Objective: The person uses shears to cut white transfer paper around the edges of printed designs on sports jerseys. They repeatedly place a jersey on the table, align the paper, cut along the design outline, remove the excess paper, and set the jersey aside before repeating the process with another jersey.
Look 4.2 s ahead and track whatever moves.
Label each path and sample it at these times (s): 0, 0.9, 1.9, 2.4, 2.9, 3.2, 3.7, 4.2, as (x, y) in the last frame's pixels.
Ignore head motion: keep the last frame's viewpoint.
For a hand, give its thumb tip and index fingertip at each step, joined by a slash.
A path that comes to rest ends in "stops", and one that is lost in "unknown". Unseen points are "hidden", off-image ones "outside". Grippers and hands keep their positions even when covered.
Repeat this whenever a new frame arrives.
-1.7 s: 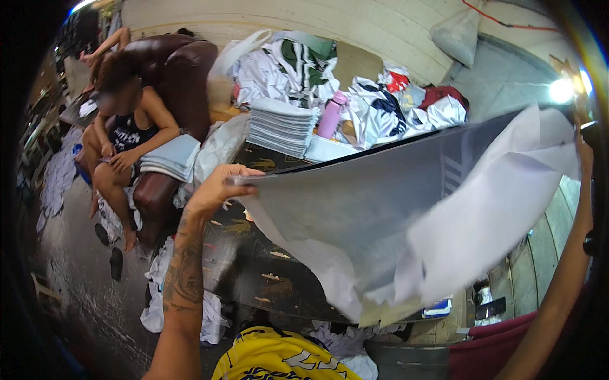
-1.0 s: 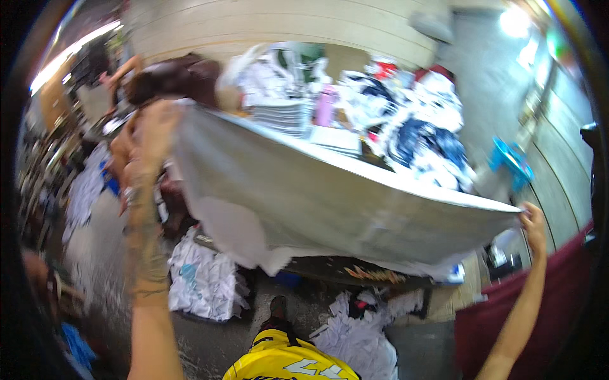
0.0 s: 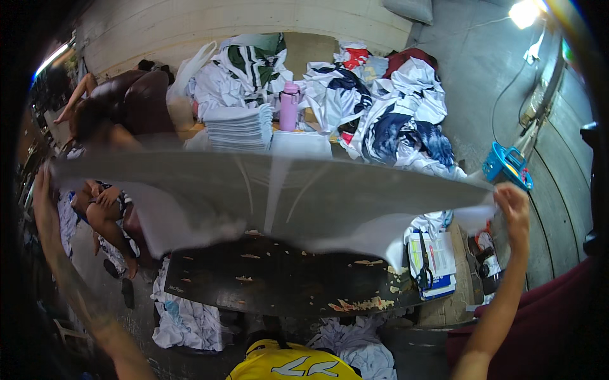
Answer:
pale grey printed jersey fabric: (276, 199) (279, 247) (281, 245) (295, 243) (303, 247) (319, 239) (306, 253) (317, 264)
long green-handled shears: (424, 266) (424, 266) (424, 266) (424, 266) (424, 266) (422, 265) (430, 292) (360, 345)
left hand: (46, 173)/(51, 163) (168, 299)/(165, 302) (208, 218)/(200, 198) (303, 210)/(303, 199) (334, 201)/(334, 195) (360, 241)/(357, 240) (341, 310)/(344, 315) (360, 321)/(356, 325)
right hand: (496, 194)/(495, 196) (390, 312)/(393, 311) (341, 237)/(335, 223) (362, 234)/(356, 220) (402, 262)/(402, 255) (418, 287)/(425, 272) (419, 312)/(425, 312) (349, 369)/(354, 362)

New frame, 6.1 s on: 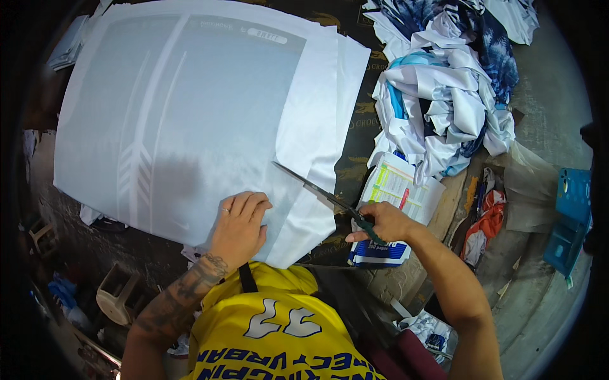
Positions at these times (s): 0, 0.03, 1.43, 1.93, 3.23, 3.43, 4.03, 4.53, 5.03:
pale grey printed jersey fabric: (186, 128) (186, 130) (192, 105) (185, 97) (180, 67) (175, 64) (147, 52) (133, 62) (140, 62)
long green-handled shears: (333, 199) (333, 201) (281, 119) (296, 90) (325, 54) (306, 46) (253, 32) (277, 41) (262, 30)
left hand: (262, 229)/(267, 206) (262, 229)/(268, 207) (219, 240)/(225, 238) (236, 219)/(248, 213) (283, 89)/(291, 69) (287, 88)/(294, 67) (248, 73)/(254, 53) (204, 74)/(207, 46) (230, 101)/(236, 68)
right hand: (348, 239)/(365, 227) (346, 242)/(365, 231) (247, 148)/(255, 183) (273, 106)/(281, 141) (339, 72)/(364, 71) (321, 66)/(351, 66) (261, 45)/(299, 38) (287, 49)/(323, 50) (268, 33)/(303, 35)

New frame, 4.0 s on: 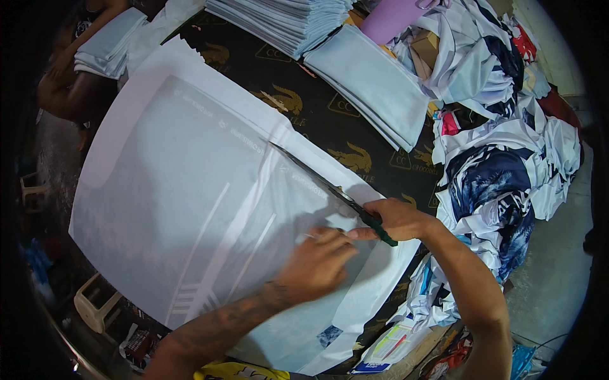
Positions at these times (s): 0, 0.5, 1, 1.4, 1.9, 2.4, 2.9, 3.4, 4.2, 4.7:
pale grey printed jersey fabric: (233, 209) (216, 203) (223, 206) (222, 205) (190, 190) (187, 190) (185, 188) (213, 201) (263, 245) (244, 287)
long green-handled shears: (341, 196) (357, 212) (350, 200) (325, 184) (309, 169) (271, 138) (231, 106) (353, 227) (288, 368) (218, 348)
left hand: (333, 264)/(345, 247) (289, 246)/(299, 214) (310, 283)/(323, 254) (218, 158)/(222, 136) (260, 224)/(261, 191) (266, 225)/(266, 192) (271, 227)/(270, 194) (316, 320)/(342, 288) (131, 278)/(138, 267) (182, 329)/(187, 324)
right hand: (352, 237)/(381, 227) (373, 254)/(396, 252) (366, 237)/(387, 232) (338, 228)/(365, 218) (315, 214)/(351, 206) (273, 179)/(318, 172) (233, 147)/(281, 134) (324, 275)/(352, 287) outside (216, 377)/(229, 357)

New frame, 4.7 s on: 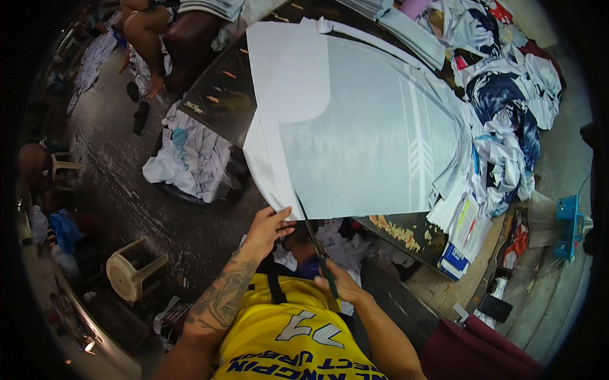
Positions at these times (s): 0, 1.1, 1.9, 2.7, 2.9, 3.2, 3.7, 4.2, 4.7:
pale grey printed jersey fabric: (366, 133) (373, 130) (365, 141) (364, 151) (370, 146) (370, 147) (370, 150) (372, 159) (393, 133)
long green-handled shears: (316, 245) (295, 179) (252, 140) (283, 161) (299, 164) (319, 148) (326, 111) (324, 79) (395, 206)
left hand: (288, 209)/(291, 208) (279, 212)/(283, 213) (268, 107)/(269, 87) (263, 109)/(267, 86) (261, 110)/(265, 87) (257, 114)/(261, 90) (256, 121)/(259, 98) (257, 129)/(256, 102) (438, 56)/(436, 50)
right hand: (314, 280)/(322, 265) (286, 209)/(298, 227) (216, 138)/(199, 146) (250, 171)/(245, 194) (272, 178)/(270, 204) (303, 167)/(303, 195) (313, 120)/(321, 151) (313, 85)/(319, 112) (368, 218)/(361, 233)

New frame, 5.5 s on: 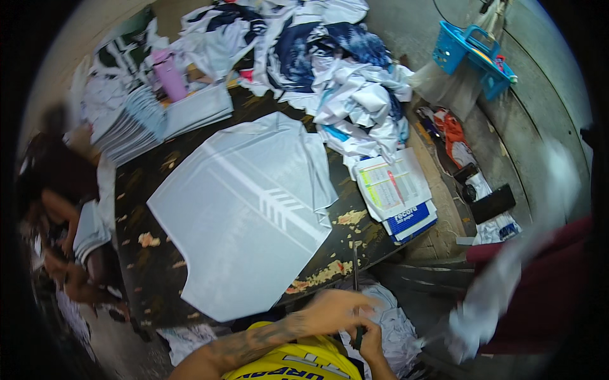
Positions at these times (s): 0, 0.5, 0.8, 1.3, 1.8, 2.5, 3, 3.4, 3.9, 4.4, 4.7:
pale grey printed jersey fabric: (245, 214) (245, 214) (245, 214) (226, 237) (227, 245) (225, 236) (221, 226) (222, 226) (221, 229) (263, 232) (194, 181)
long green-handled shears: (355, 283) (346, 304) (320, 332) (297, 345) (273, 323) (249, 280) (228, 239) (215, 204) (255, 197) (360, 220) (362, 229)
left hand: (348, 315)/(360, 291) (194, 293)/(180, 275) (196, 285)/(189, 277) (252, 260)/(256, 250) (234, 319)/(238, 311) (235, 322)/(239, 312) (234, 320)/(237, 317) (235, 323)/(240, 319) (206, 177)/(201, 166) (236, 148)/(237, 133) (87, 172)/(82, 138)
right hand: (344, 326)/(353, 335) (351, 332)/(365, 332) (330, 360)/(338, 355) (296, 370)/(311, 364) (270, 352)/(289, 356) (244, 311)/(260, 320) (219, 261)/(240, 278) (207, 224)/(226, 238) (249, 217)/(264, 229) (349, 245)/(363, 232) (238, 252)/(250, 245)

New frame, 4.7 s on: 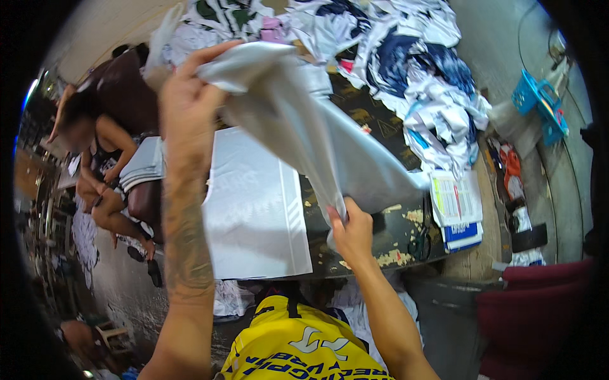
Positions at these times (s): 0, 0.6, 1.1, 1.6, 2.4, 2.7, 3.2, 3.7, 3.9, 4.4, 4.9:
pale grey printed jersey fabric: (309, 138) (194, 242) (264, 209) (256, 207) (261, 207) (259, 207) (342, 137) (343, 201) (343, 194) (240, 108) (216, 66)
left hand: (227, 85)/(230, 52) (175, 125)/(170, 119) (275, 124)/(276, 114) (245, 289)/(246, 274) (222, 197)/(222, 187) (285, 178)/(285, 163) (278, 146)/(286, 136) (296, 202)/(295, 197) (305, 187)/(297, 181) (191, 109)/(179, 101) (179, 83)/(175, 85)
right hand: (327, 213)/(338, 210) (246, 280)/(257, 279) (302, 272)/(314, 267) (319, 267)/(323, 258) (304, 180)/(309, 176) (319, 244)/(320, 253) (397, 216)/(404, 207) (388, 222)/(391, 219) (384, 201)/(397, 202) (287, 76)/(296, 53) (242, 58)/(255, 49)

